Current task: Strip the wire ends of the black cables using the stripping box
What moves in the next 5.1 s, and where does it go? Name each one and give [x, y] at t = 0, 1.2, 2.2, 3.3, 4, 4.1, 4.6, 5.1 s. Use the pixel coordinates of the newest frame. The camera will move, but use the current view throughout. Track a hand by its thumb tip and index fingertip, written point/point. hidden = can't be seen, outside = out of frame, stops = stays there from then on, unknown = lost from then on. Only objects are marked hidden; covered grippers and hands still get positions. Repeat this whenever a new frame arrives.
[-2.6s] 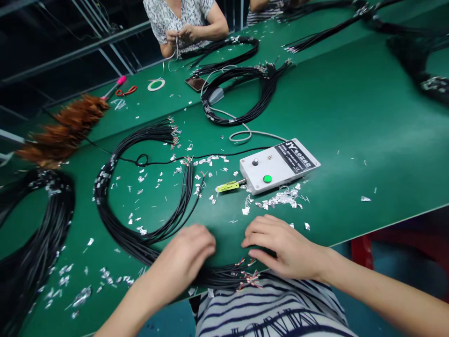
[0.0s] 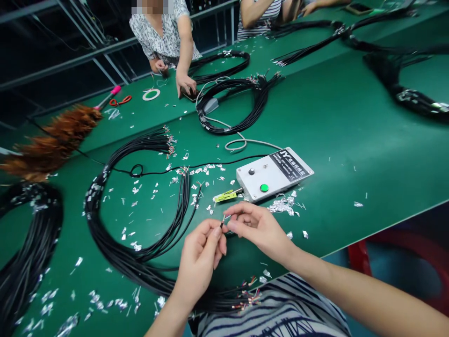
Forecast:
black cable: [216, 231] [217, 231] [204, 208] [208, 204] [168, 209] [164, 210] hidden hidden
black cable: hidden hidden hidden hidden hidden hidden [223, 251] [220, 240]
left hand: [225, 223]/[227, 234] [221, 229]/[224, 233] [212, 203]/[209, 209] [216, 200]/[212, 206] unknown
right hand: [225, 224]/[224, 215] [229, 225]/[229, 233] [232, 191]/[232, 196] [279, 198]/[271, 202] [262, 250]/[253, 252] [257, 270]/[251, 272] [239, 238]/[236, 242] [227, 234]/[227, 234]

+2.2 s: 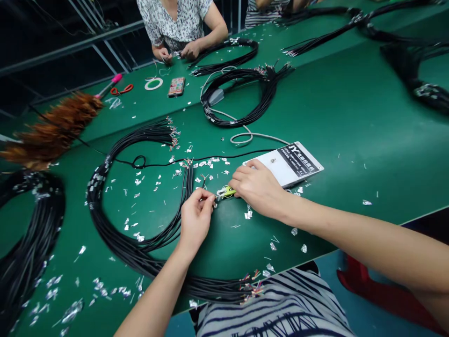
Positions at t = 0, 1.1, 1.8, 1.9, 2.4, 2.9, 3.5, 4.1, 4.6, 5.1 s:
black cable: [208, 201] [213, 198] [172, 202] [167, 202] hidden hidden hidden hidden hidden hidden
black cable: hidden hidden hidden hidden [230, 249] [228, 236] [222, 235] [228, 236] [226, 231] [215, 207]
right hand: [237, 185]/[237, 190] [288, 194]/[279, 197] [268, 245]/[259, 247] [262, 264]/[256, 266] [245, 232]/[242, 236] [234, 227]/[232, 227] [224, 228]/[224, 228] [227, 232]/[232, 234] [236, 225]/[236, 219] [235, 192]/[235, 190]

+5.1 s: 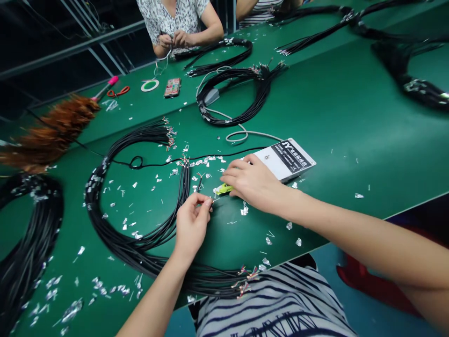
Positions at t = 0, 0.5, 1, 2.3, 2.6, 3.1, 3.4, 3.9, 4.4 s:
black cable: [208, 202] [208, 195] [210, 193] [165, 206] [199, 211] stops
black cable: hidden hidden hidden hidden hidden [225, 246] [230, 243] [226, 224] [225, 225]
left hand: [216, 199]/[211, 205] [216, 191]/[212, 197] [216, 190]/[213, 196] [146, 177]/[144, 174] [208, 243]/[220, 243] [218, 248]/[223, 255] [239, 242]/[237, 251] [233, 222]/[237, 227] [233, 219]/[235, 230]
right hand: [231, 189]/[230, 187] [231, 182]/[233, 187] [230, 184]/[231, 183] [250, 275]/[248, 274] [253, 263]/[249, 264] [257, 230]/[243, 234] [257, 224]/[244, 223] [247, 215]/[242, 217] [229, 222]/[232, 221]

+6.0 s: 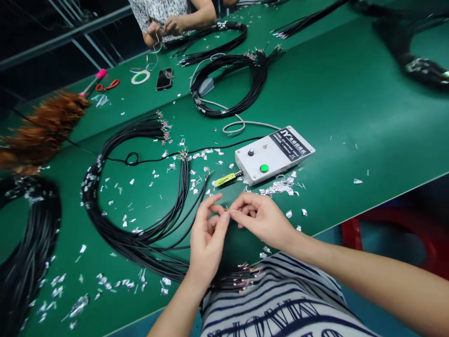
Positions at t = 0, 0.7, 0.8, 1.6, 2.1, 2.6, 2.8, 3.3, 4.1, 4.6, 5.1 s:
black cable: [221, 214] [218, 215] [218, 215] [201, 194] [207, 190] [208, 189] [209, 186] [200, 190] [153, 191] [162, 192] [162, 192]
black cable: hidden hidden hidden hidden hidden hidden hidden hidden hidden [211, 252] [222, 213]
left hand: [228, 212]/[224, 200] [222, 208]/[222, 213] [223, 207]/[221, 211] [202, 186]/[202, 189] [211, 185]/[211, 188] [212, 183]/[212, 187] [211, 184]/[211, 187] [202, 186]/[203, 189] [148, 175]/[141, 177] [180, 184]/[176, 190] [226, 210]/[229, 218]
right hand: [229, 214]/[230, 217] [233, 209]/[230, 209] [227, 213]/[228, 204] [229, 178]/[228, 177] [231, 174]/[232, 180] [231, 174]/[229, 178] [253, 165]/[246, 164] [274, 177]/[270, 182] [256, 225]/[246, 229] [242, 241]/[249, 245] [244, 198]/[236, 197]

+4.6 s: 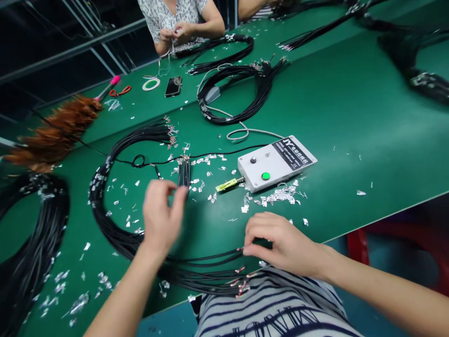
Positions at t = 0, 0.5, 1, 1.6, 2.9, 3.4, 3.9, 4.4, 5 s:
black cable: [210, 256] [224, 217] [225, 217] [225, 219] [209, 196] [212, 194] [206, 195] [176, 190] [176, 190]
black cable: [210, 265] [210, 265] [210, 265] [210, 265] [210, 265] [210, 265] [210, 265] [198, 256] [179, 245]
left hand: [184, 188]/[180, 193] [227, 215]/[230, 224] [228, 216]/[231, 227] [230, 216]/[228, 217] [215, 187]/[212, 193] [218, 185]/[215, 191] [212, 187]/[208, 192] [150, 182]/[140, 180] [237, 231]/[238, 233]
right hand: [242, 247]/[249, 252] [245, 204]/[237, 203] [231, 212]/[232, 213] [227, 220]/[234, 225] [234, 178]/[233, 185] [236, 180]/[233, 178] [279, 184]/[273, 192] [239, 246]/[234, 253] [229, 220]/[235, 214]

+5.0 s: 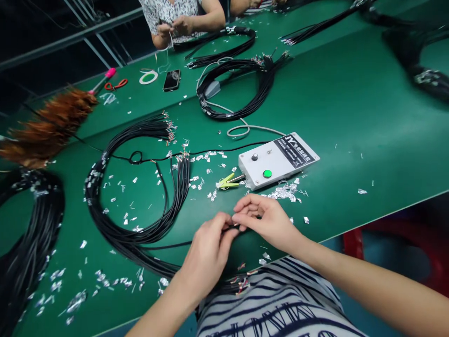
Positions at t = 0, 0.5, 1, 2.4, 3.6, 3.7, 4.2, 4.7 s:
black cable: [179, 244] [176, 249] [175, 250] [169, 253] [180, 250] stops
left hand: [238, 230]/[239, 232] [225, 215]/[229, 224] [219, 214]/[221, 223] [228, 221]/[227, 219] [224, 214]/[222, 217] [225, 213]/[223, 216] [237, 214]/[233, 219] [224, 216]/[229, 222]
right hand: [230, 219]/[235, 213] [233, 211]/[229, 207] [218, 215]/[222, 215] [221, 221]/[223, 223] [225, 218]/[230, 220] [225, 217]/[230, 220] [228, 220]/[232, 219] [230, 216]/[232, 221]

